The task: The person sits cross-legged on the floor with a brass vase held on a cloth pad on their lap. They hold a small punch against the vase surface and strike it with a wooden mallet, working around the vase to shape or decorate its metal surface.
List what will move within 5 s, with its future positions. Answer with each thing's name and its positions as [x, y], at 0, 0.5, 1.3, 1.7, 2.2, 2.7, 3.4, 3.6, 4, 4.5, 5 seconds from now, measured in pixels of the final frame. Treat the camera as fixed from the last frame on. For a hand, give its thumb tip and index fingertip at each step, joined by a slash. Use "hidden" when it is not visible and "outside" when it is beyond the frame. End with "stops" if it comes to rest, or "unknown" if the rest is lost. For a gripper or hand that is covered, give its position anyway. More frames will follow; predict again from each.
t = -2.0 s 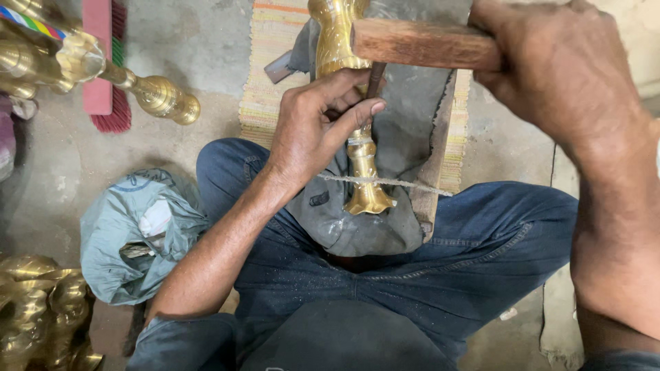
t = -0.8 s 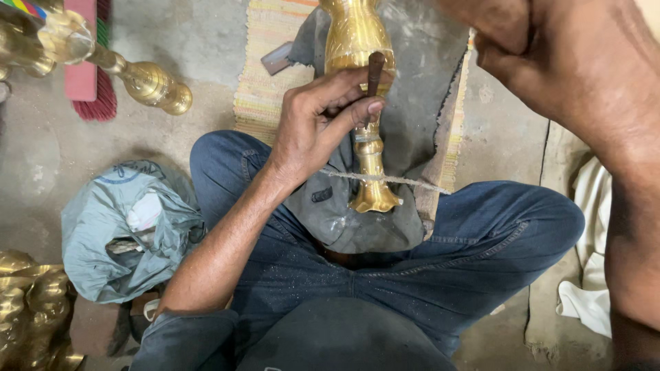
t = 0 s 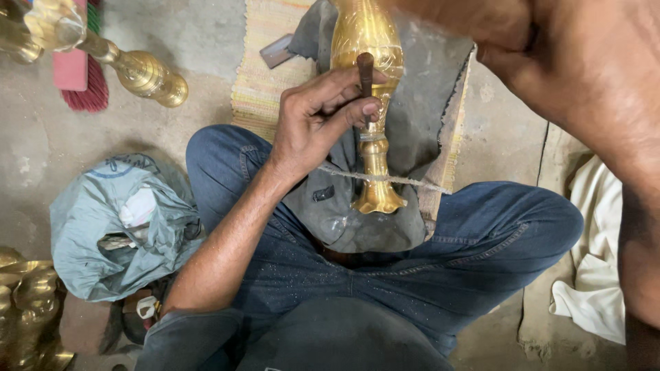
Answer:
engraved brass vase: [369, 82] [373, 92] [365, 71] [365, 76] [357, 72] [365, 72] [366, 73] [367, 74] [368, 76] stops
wooden mallet stick: [454, 15] [429, 46] outside outside [422, 6] [454, 41] [474, 37] [467, 34] [461, 42] [460, 37] [445, 39]
small metal punch: [366, 80] [361, 97] [447, 200] [441, 239] [354, 90] [384, 79] [384, 83] [384, 81] [383, 80] [378, 81] [375, 84]
left hand: [373, 110]/[374, 83] [366, 116]/[370, 91] [430, 211]/[437, 184] [404, 229]/[422, 217] [359, 120]/[355, 92] [383, 113]/[382, 81] [383, 115]/[379, 86] [380, 115]/[380, 83] [380, 115]/[378, 82] stops
right hand: [485, 55]/[504, 36] [488, 50]/[493, 23] [383, 30]/outside [390, 40]/[404, 14] [387, 42]/[403, 11] [457, 89]/[477, 48] [480, 77]/[507, 54] [489, 75]/[511, 48] [494, 70]/[509, 45] [489, 76]/[507, 47] [490, 68]/[505, 34]

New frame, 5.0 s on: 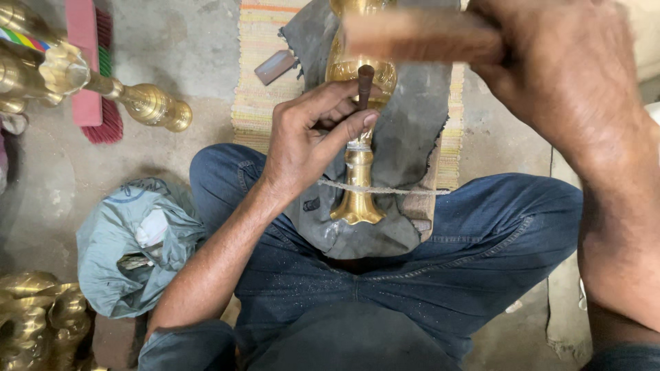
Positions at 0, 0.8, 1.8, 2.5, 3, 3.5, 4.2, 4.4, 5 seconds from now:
engraved brass vase: [360, 82] [365, 94] [349, 91] [357, 43] [355, 76] [355, 92] [350, 83] [352, 92] [361, 111]
wooden mallet stick: [428, 36] [421, 51] [395, 36] outside outside [390, 24] [389, 22] [386, 27] [405, 60]
small metal punch: [364, 89] [359, 98] [438, 257] [438, 180] [443, 208] [309, 178] [313, 125] [289, 145] hidden
thin grey cord: [379, 191] [379, 191] [379, 191] [379, 191] [379, 191] [377, 182] [389, 140] [374, 145] [395, 154]
left hand: [370, 119]/[365, 84] [367, 121]/[368, 91] [408, 251]/[424, 232] [423, 191]/[430, 165] [424, 218]/[431, 196] [324, 173]/[330, 159] [349, 117]/[338, 98] [322, 142]/[313, 130] [342, 229]/[343, 211]
right hand: [478, 59]/[487, 23] [465, 58]/[477, 30] [377, 94]/[376, 1] [369, 16]/outside [366, 45]/outside [364, 60]/outside [348, 41]/outside [354, 56]/outside [379, 83]/[395, 41]

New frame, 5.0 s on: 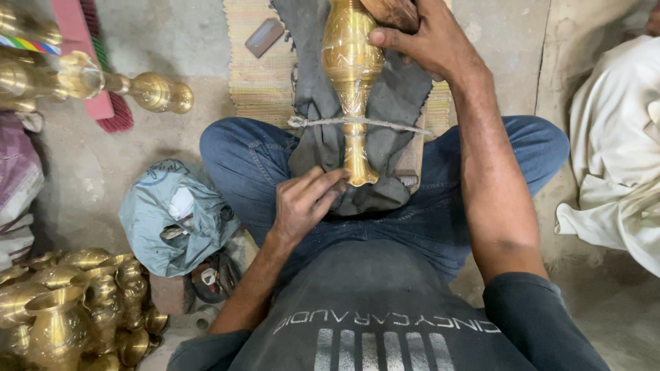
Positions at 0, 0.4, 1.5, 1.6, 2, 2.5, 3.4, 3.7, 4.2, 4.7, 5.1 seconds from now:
engraved brass vase: [353, 72] [351, 49] [344, 55] [343, 51] [337, 49] [338, 53] [339, 57] [340, 58] [341, 57] [346, 59] [349, 58]
wooden mallet stick: [392, 12] [405, 2] [448, 119] [438, 113] [424, 86] [414, 60] [430, 55] [435, 48] [414, 73] [442, 45] [444, 41]
small metal punch: hidden hidden [332, 86] [334, 77] [340, 73] [360, 85] [368, 86] [370, 82] [367, 89] [370, 82] [370, 83]
left hand: [345, 186]/[344, 170] [338, 169]/[347, 149] [327, 86]/[335, 70] [345, 89]/[338, 64] [351, 89]/[345, 70] [363, 107]/[357, 84] [369, 109]/[361, 86] [372, 105]/[367, 78] [370, 108]/[364, 86] [370, 106]/[365, 76] [370, 107]/[366, 80]
right hand: [368, 42]/outside [372, 7]/outside [419, 138]/[438, 124] [414, 140]/[435, 136] [409, 121]/[436, 115] [419, 95]/[432, 65] [440, 87]/[455, 67] [437, 87]/[458, 67] [436, 97]/[451, 72] [440, 78]/[464, 62] [439, 81]/[463, 62]

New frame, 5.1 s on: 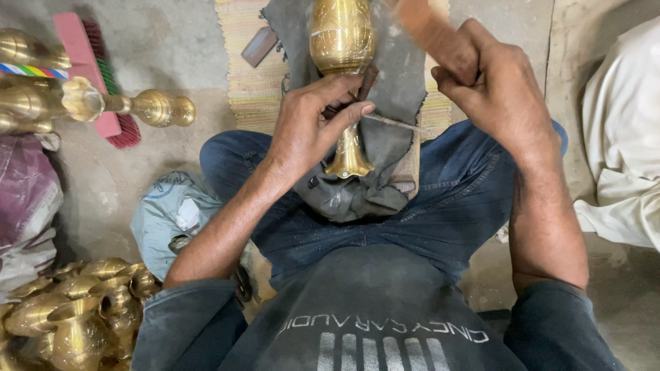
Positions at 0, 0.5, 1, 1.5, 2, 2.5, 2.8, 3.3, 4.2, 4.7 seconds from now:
engraved brass vase: [343, 62] [348, 63] [354, 60] [363, 61] [366, 60] [366, 57] [369, 56] [370, 57] [372, 55] [376, 61]
wooden mallet stick: [440, 38] [421, 62] [435, 36] [446, 28] [430, 56] [443, 33] [431, 59] [421, 57] [411, 64] [408, 53]
small metal punch: [366, 86] [367, 90] [369, 88] [377, 88] [376, 93] [373, 89] [374, 95] [367, 98] [361, 106] [363, 105]
left hand: [367, 110]/[362, 83] [369, 112]/[367, 84] [373, 114]/[371, 82] [380, 115]/[378, 85] [381, 114]/[383, 84] [376, 117]/[381, 85] [378, 117]/[380, 89] [371, 116]/[377, 92] [370, 118]/[371, 92] [366, 122]/[370, 101]
right hand: [438, 79]/[462, 58] [453, 76]/[466, 51] [461, 64]/[479, 37] [464, 71]/[481, 36] [477, 68]/[484, 37] [468, 69]/[487, 38] [485, 67]/[490, 38] [467, 68]/[478, 39] [470, 57]/[472, 33] [465, 57]/[466, 27]

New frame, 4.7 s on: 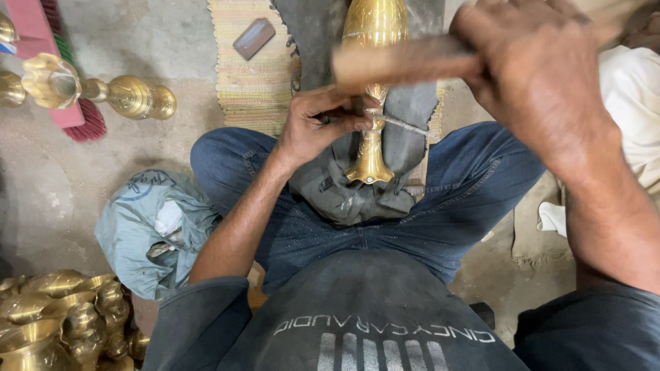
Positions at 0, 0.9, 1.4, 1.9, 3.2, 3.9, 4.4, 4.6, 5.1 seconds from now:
engraved brass vase: [374, 64] [331, 63] [320, 62] [317, 61] [325, 64] [328, 64] [330, 66] stops
wooden mallet stick: [415, 60] [395, 83] [387, 70] [378, 88] [384, 84] [392, 80] [402, 58] [408, 62] [386, 92]
small metal punch: [359, 107] [362, 109] [349, 106] [343, 108] [350, 109] [351, 110] [352, 109] [355, 108] [355, 114]
left hand: [362, 124]/[367, 104] [366, 129]/[355, 108] [353, 127]/[342, 106] [349, 128]/[338, 108] [354, 130]/[346, 106] [356, 131]/[347, 107] [357, 135]/[347, 110] [359, 132]/[352, 104] [361, 134]/[354, 105]
right hand: [467, 68]/[475, 40] [412, 107]/[419, 80] [393, 94]/[405, 74] [397, 106]/[401, 85] [404, 106]/[409, 81] [407, 103]/[410, 78] [400, 106]/[414, 96] [407, 102]/[415, 81] [410, 110]/[416, 86]

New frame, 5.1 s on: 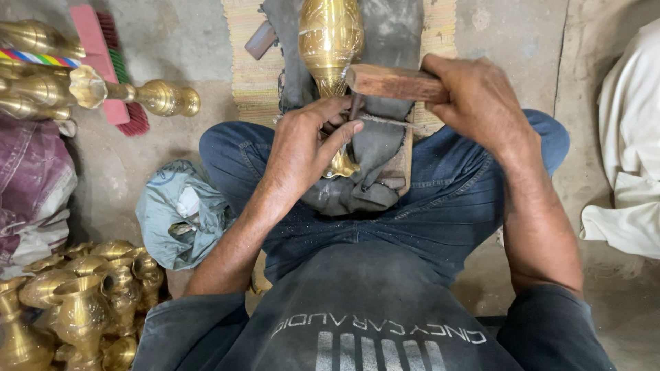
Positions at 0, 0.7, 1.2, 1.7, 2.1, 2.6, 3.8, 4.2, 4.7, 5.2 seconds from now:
engraved brass vase: [331, 62] [336, 62] [340, 63] [345, 61] [349, 59] [354, 57] [360, 59] [364, 58] stops
wooden mallet stick: [398, 83] [406, 74] [416, 57] [434, 40] [436, 44] [416, 81] [432, 55] [442, 37] [419, 83] [442, 38]
small metal punch: [355, 107] [356, 105] [358, 105] [362, 105] [366, 104] [367, 110] [371, 109] [371, 111] [369, 115] [367, 115]
left hand: [360, 126]/[354, 98] [359, 129]/[352, 102] [361, 129]/[358, 100] [366, 128]/[365, 98] [370, 125]/[365, 98] [371, 129]/[372, 105] [374, 131]/[379, 108] [374, 133]/[379, 109] [373, 135]/[378, 115] [369, 134]/[376, 108]
right hand: [425, 102]/[430, 76] [427, 98]/[432, 66] [427, 102]/[431, 79] [429, 84]/[447, 64] [439, 97]/[445, 80] [447, 98]/[449, 70] [440, 99]/[439, 77] [438, 91]/[460, 85] [446, 87]/[450, 69] [441, 83]/[456, 54]

